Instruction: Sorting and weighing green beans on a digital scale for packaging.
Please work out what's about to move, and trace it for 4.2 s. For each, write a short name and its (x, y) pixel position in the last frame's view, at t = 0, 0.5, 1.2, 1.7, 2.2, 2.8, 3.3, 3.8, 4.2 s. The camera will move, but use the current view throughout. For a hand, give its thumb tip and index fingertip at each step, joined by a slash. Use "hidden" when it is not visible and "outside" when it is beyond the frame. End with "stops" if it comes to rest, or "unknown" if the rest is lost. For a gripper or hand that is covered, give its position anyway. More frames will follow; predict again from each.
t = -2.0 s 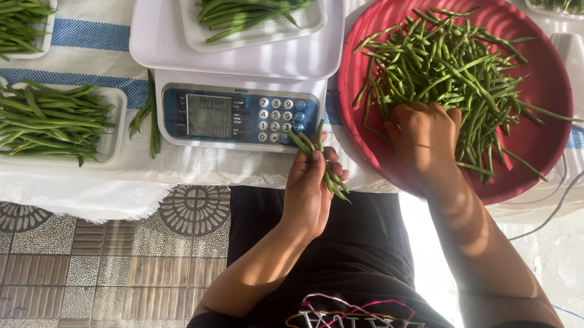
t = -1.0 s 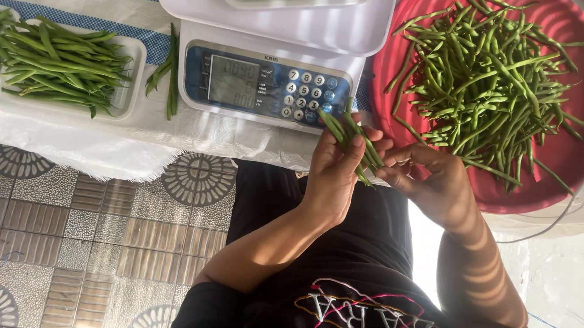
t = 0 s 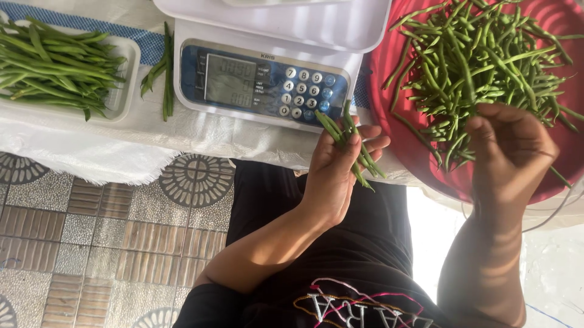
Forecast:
bunch of green beans: (349, 146) (351, 146) (354, 148) (361, 151) (364, 154) (363, 157) (368, 161) (381, 176) (365, 161)
left hand: (357, 139)/(356, 124) (359, 138)/(359, 124) (361, 141)/(361, 126) (371, 148)/(371, 130) (364, 145)/(374, 123) (353, 144)/(369, 126) (360, 144)/(386, 123) (378, 160)/(402, 161) (360, 148)/(380, 130)
right hand: (473, 116)/(481, 109) (454, 109)/(460, 89) (424, 127)/(418, 131) (377, 150)/(382, 144) (374, 150)/(374, 145) (371, 143)/(364, 142) (364, 152)/(377, 143) (407, 146)/(404, 147) (442, 154)/(459, 148)

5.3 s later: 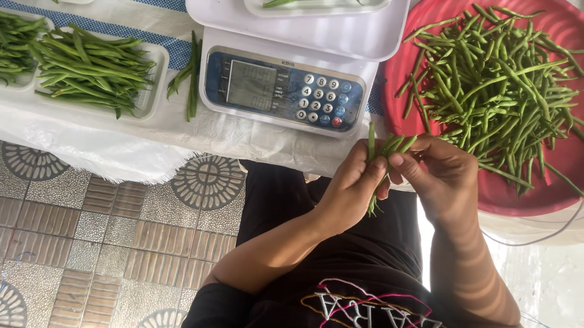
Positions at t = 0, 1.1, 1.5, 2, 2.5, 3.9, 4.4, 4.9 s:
bunch of green beans: (381, 164) (359, 139) (344, 104) outside outside outside outside hidden
left hand: (384, 161)/(390, 160) (355, 160)/(318, 110) (329, 161)/(266, 116) (334, 204)/(340, 188) (329, 198)/(333, 191) (328, 195)/(333, 188) (328, 196)/(331, 190) (334, 191)/(328, 202)
right hand: (392, 158)/(396, 164) (338, 156)/(345, 137) (337, 109)/(324, 109) outside outside outside outside (279, 25)/outside

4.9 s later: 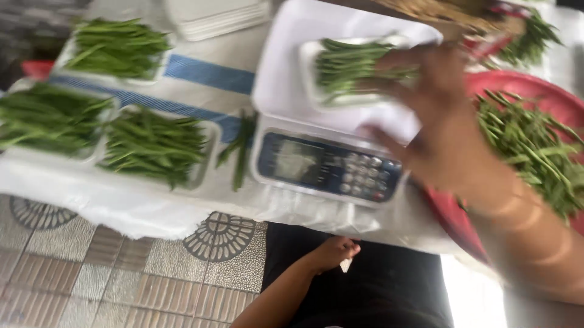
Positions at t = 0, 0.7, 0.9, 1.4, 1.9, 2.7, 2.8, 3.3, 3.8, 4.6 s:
small bunch of green beans: hidden hidden hidden hidden hidden (472, 257) (462, 268) (459, 213) (468, 218) (486, 237)
left hand: (359, 248)/(353, 258) (369, 268)/(371, 257) (376, 273)/(377, 260) (385, 279)/(385, 264) (425, 288)/(430, 273) (463, 267)/(471, 273) (461, 271)/(468, 276) (462, 217)/(466, 214) (473, 221)/(470, 218) (483, 240)/(479, 238)
right hand: (358, 126)/(361, 86) (573, 226)/(571, 215) outside outside outside (533, 174)/(526, 178) (533, 123)/(527, 119) outside/(580, 117) (515, 186)/(518, 176) (506, 210)/(508, 197)

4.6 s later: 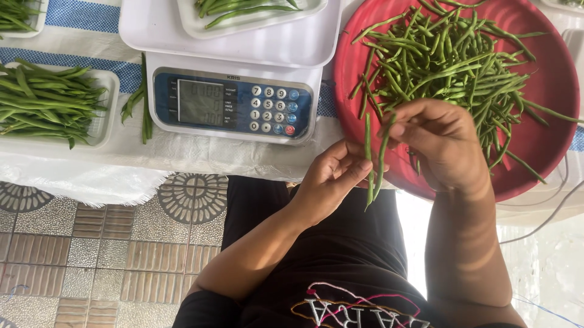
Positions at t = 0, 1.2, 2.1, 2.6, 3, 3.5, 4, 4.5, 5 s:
small bunch of green beans: (374, 161) (305, 134) (326, 148) (329, 149) (315, 151) (310, 158) (312, 161) (317, 159) (318, 162)
left hand: (369, 165)/(370, 164) (301, 137)/(311, 126) (328, 146)/(338, 132) (332, 148)/(338, 133) (317, 147)/(324, 138) (313, 153)/(320, 149) (314, 154)/(323, 148) (326, 162)/(325, 147) (325, 160)/(328, 151)
right hand: (395, 130)/(394, 115) (422, 122)/(425, 111) (379, 140)/(374, 137) (345, 163)/(344, 158) (371, 129)/(363, 125) (372, 99)/(364, 92) (412, 54)/(416, 57) (321, 152)/(328, 149) (310, 149)/(319, 139)

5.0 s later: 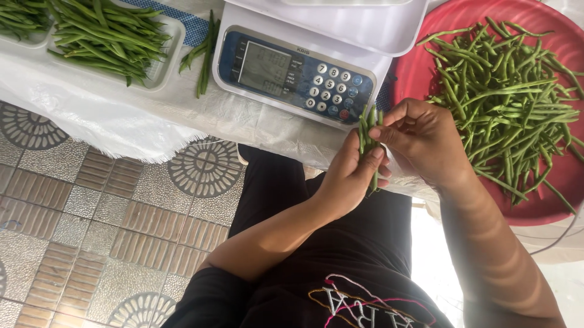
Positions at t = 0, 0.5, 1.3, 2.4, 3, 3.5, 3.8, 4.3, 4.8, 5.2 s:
small bunch of green beans: (370, 148) (386, 123) outside hidden hidden hidden hidden hidden hidden hidden
handful of loose green beans: hidden hidden hidden hidden hidden hidden hidden hidden (497, 59) (548, 36)
left hand: (380, 147)/(382, 140) (388, 157)/(393, 139) (326, 189)/(326, 185) (324, 179)/(323, 185) (326, 185)/(325, 187) (324, 186)/(324, 188) (324, 186)/(324, 188) (324, 185)/(325, 187) stops
right hand: (367, 134)/(378, 125) (380, 117)/(357, 125) outside unknown

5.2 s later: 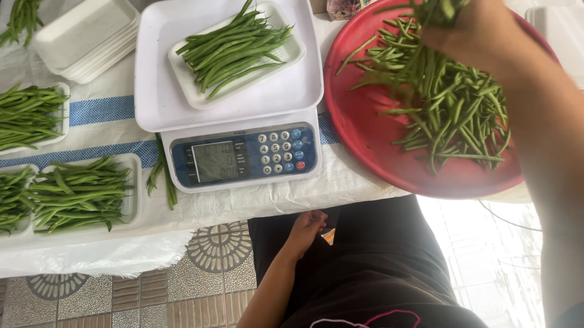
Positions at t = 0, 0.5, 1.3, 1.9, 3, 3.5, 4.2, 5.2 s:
pair of green beans: hidden hidden (348, 121) (359, 189) (346, 202) (348, 204) (350, 191) (335, 192)
left hand: (322, 216)/(324, 217) (322, 216)/(324, 217) (329, 224)/(329, 215) (344, 200)/(353, 166) (346, 193)/(353, 188) (347, 194)/(352, 185) (344, 183)/(346, 170) (331, 188)/(335, 173)
right hand: (425, 35)/(437, 22) (452, 33)/(456, 25) (364, 119)/(355, 110) (363, 189)/(362, 168) (392, 135)/(395, 121) (413, 134)/(401, 125) (363, 199)/(365, 185) (412, 155)/(407, 152)

